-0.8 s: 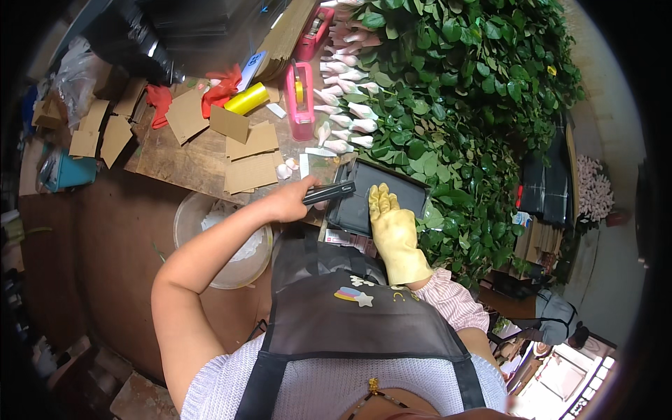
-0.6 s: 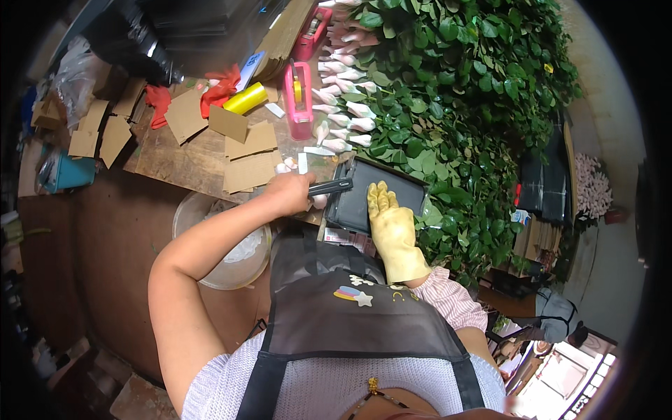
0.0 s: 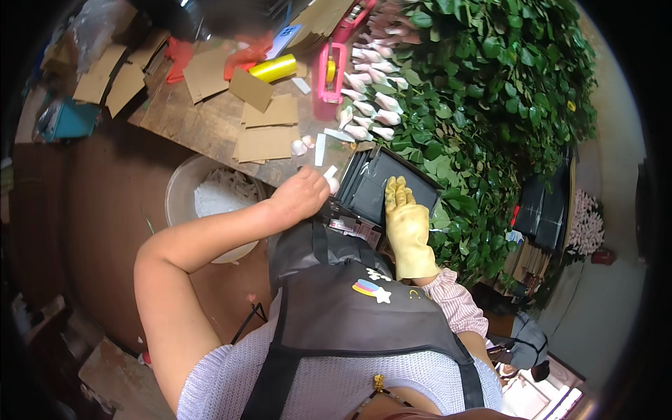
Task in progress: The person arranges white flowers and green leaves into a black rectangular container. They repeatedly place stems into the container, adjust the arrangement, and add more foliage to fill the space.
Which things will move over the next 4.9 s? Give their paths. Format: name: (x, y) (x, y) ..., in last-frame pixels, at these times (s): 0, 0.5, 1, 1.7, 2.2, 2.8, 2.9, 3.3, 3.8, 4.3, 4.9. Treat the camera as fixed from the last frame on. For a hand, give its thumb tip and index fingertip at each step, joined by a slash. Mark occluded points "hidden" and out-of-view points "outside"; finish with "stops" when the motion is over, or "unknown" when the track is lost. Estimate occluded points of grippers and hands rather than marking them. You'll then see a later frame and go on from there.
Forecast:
black stapler: hidden hidden hidden (353, 205) (433, 216) (410, 232) (411, 232) (422, 233) (375, 216) (451, 215) (420, 237)
left hand: (317, 194)/(319, 186) (327, 173)/(330, 170) (343, 132)/(346, 130) (348, 225)/(353, 181) (381, 222)/(414, 184) (373, 217)/(397, 188) unknown
right hand: (400, 209)/(394, 181) (400, 207)/(394, 179) (391, 211)/(389, 182) (349, 246)/(407, 187) (414, 219)/(428, 211) (401, 256)/(418, 237) (400, 256)/(411, 238) (417, 251)/(430, 239) (359, 256)/(405, 206) (432, 225)/(435, 205) (413, 265)/(419, 251)

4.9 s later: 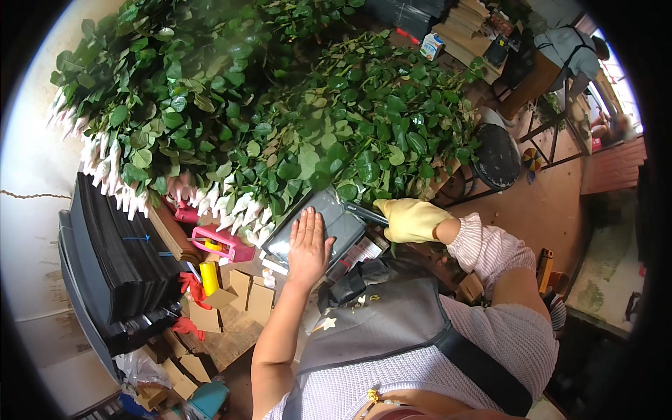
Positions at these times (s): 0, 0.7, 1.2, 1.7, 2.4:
black stapler: (368, 214) (359, 214) (313, 283) (262, 267) hidden
left hand: (332, 238)/(317, 215) (331, 236)/(319, 213) (323, 276)/(293, 256) (269, 257)/(255, 248) (353, 194)/(346, 174)
right hand: (390, 235)/(386, 214) (377, 229)/(374, 212) (342, 293)/(334, 269) (404, 200)/(396, 184) (361, 214)/(359, 214)

